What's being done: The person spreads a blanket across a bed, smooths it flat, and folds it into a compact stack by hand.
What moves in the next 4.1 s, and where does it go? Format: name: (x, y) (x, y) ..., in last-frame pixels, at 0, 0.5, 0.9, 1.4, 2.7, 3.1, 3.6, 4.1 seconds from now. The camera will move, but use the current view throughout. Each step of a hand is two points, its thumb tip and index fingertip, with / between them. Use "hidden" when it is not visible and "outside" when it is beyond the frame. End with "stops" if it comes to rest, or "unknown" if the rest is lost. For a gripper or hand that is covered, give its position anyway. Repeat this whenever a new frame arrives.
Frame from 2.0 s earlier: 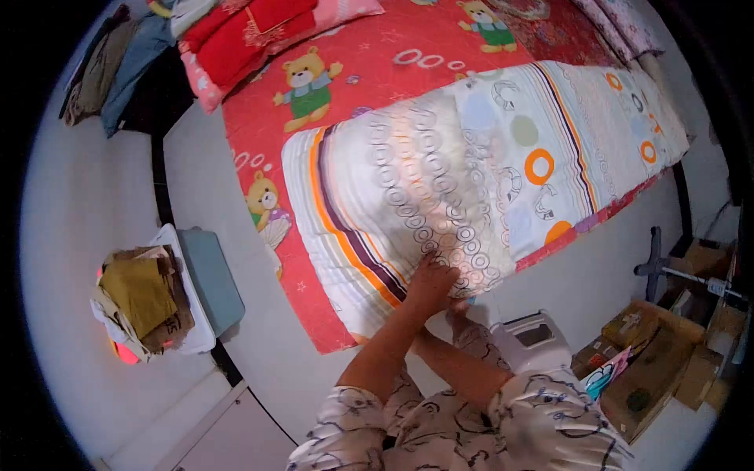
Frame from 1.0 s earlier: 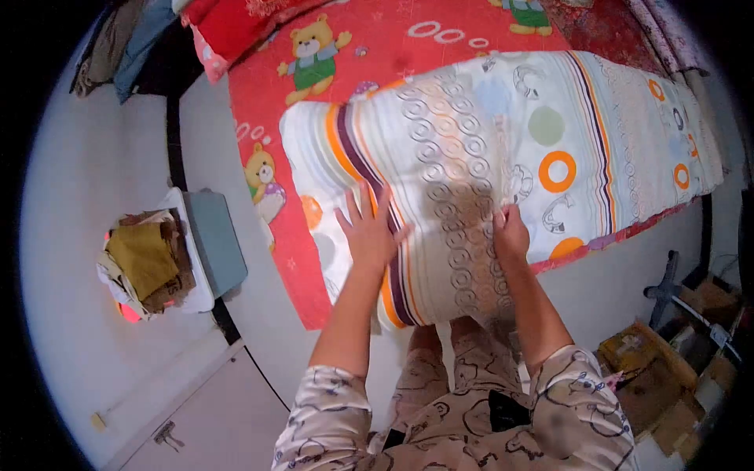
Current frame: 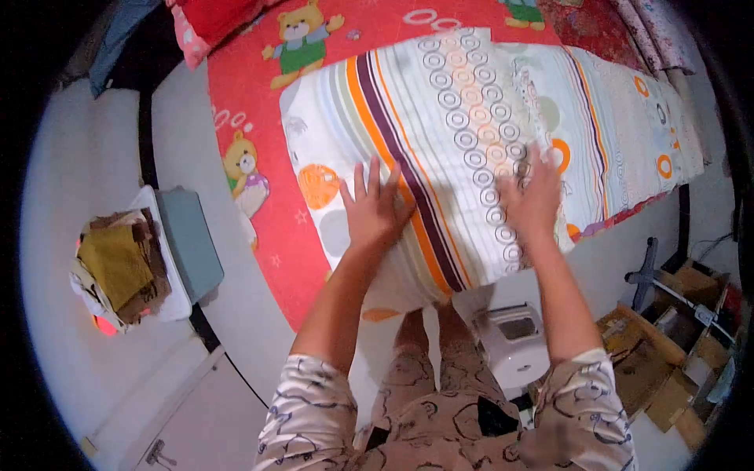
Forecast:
white patterned blanket: (483, 159) (492, 154) (512, 149) (551, 145) (559, 133) (558, 135) (555, 137) (585, 130)
left hand: (412, 202)/(397, 164) (409, 147)/(400, 102) (438, 303)/(445, 257) (492, 246)/(488, 219) (530, 198)/(523, 192) (504, 179)/(494, 132) (525, 199)/(519, 152) (595, 181)/(593, 154)
right hand: (500, 187)/(537, 154) (468, 213)/(504, 177) (476, 210)/(503, 167) (521, 230)/(539, 192) (587, 188)/(600, 162) (584, 187)/(597, 158) (587, 180)/(593, 160) (602, 179)/(607, 161)

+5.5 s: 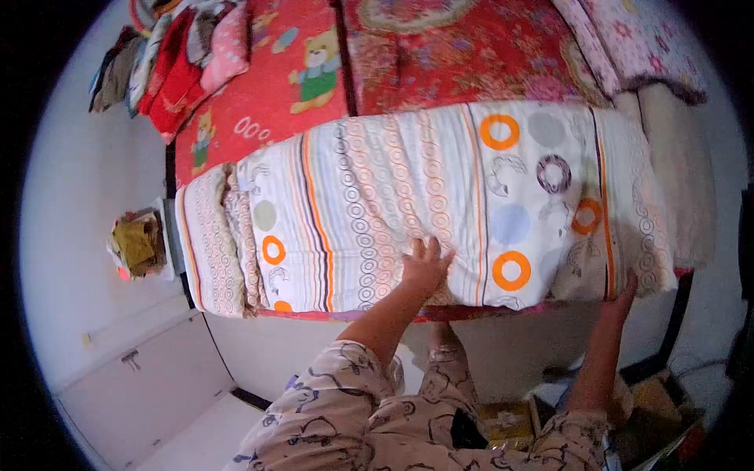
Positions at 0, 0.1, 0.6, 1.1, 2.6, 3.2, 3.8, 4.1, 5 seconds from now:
white patterned blanket: (418, 212) (404, 211) (323, 220) (292, 239) (248, 246) (254, 238) (261, 235) (270, 234) (304, 230)
left hand: (442, 267)/(450, 246) (447, 263)/(451, 248) (455, 325)/(456, 311) (331, 263)/(306, 245) (241, 264)/(227, 247) (249, 238)/(241, 215) (256, 275)/(251, 254) (258, 279)/(253, 267) (320, 280)/(316, 255)
right hand: (633, 265)/(623, 263) (638, 261)/(634, 258) (363, 309)/(358, 293) (360, 305)/(360, 279) (294, 237)/(294, 206) (272, 210)/(269, 182) (272, 202)/(275, 171) (285, 192)/(286, 159) (366, 268)/(366, 246)

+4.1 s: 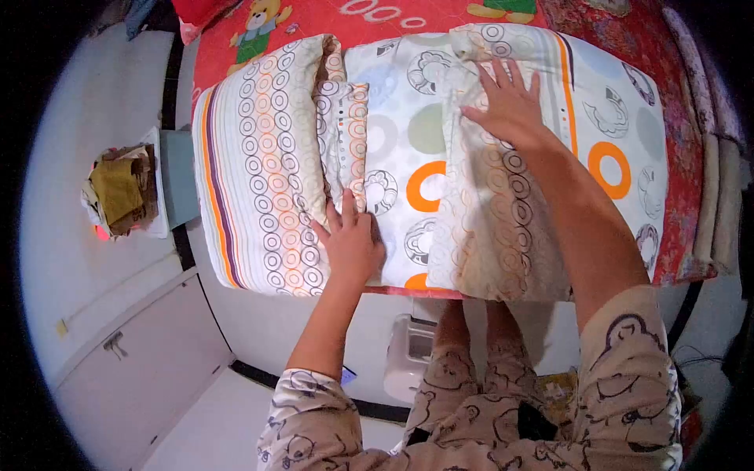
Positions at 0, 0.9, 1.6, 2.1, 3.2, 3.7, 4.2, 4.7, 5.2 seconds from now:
white patterned blanket: (424, 165) (513, 170) (501, 162) (496, 159) (329, 185) (245, 190) (224, 191) (245, 190) (258, 178)
left hand: (372, 237)/(364, 216) (505, 243)/(511, 208) (609, 175)/(615, 128) (562, 226)/(572, 182) (402, 282)/(399, 257) (306, 316)/(314, 306) (205, 305)/(193, 293) (240, 275)/(212, 225) (243, 272)/(221, 219)
right hand: (466, 107)/(480, 63) (598, 235)/(611, 210) (642, 224)/(651, 205) (631, 227)/(634, 221) (332, 372)/(352, 310) (207, 322)/(193, 308) (281, 281)/(273, 238) (287, 302)/(278, 260) (316, 299)/(335, 250)

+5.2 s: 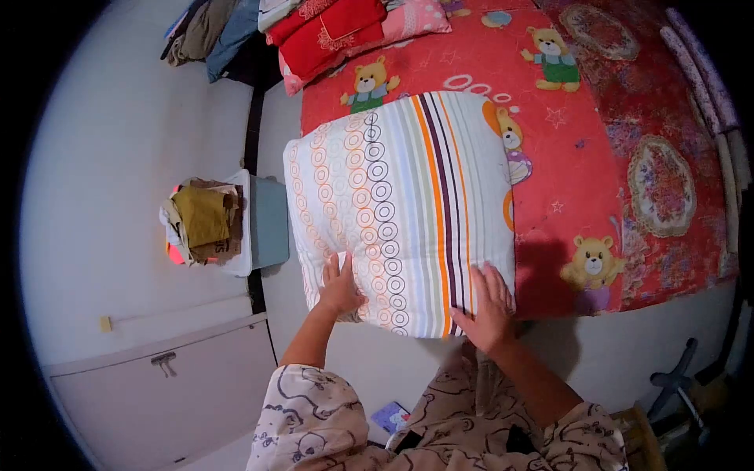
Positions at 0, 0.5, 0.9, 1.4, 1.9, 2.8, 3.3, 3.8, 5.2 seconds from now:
white patterned blanket: (401, 212) (391, 217) (374, 213) (381, 217) (380, 213) (391, 215) (413, 221) (611, 222) (650, 213)
left hand: (364, 299)/(347, 250) (361, 303)/(347, 253) (357, 266)/(347, 228) (338, 155)/(323, 137) (352, 241)/(343, 208) (322, 242)/(328, 238) (332, 238)/(354, 242) (523, 239)/(531, 242) (588, 223)/(564, 199)
right hand: (455, 308)/(478, 263) (460, 278)/(482, 232) (390, 228)/(402, 185) (405, 239)/(411, 209) (403, 240)/(411, 208) (461, 245)/(508, 220) (509, 225)/(524, 221) (690, 230)/(687, 231) (683, 239)/(701, 227)

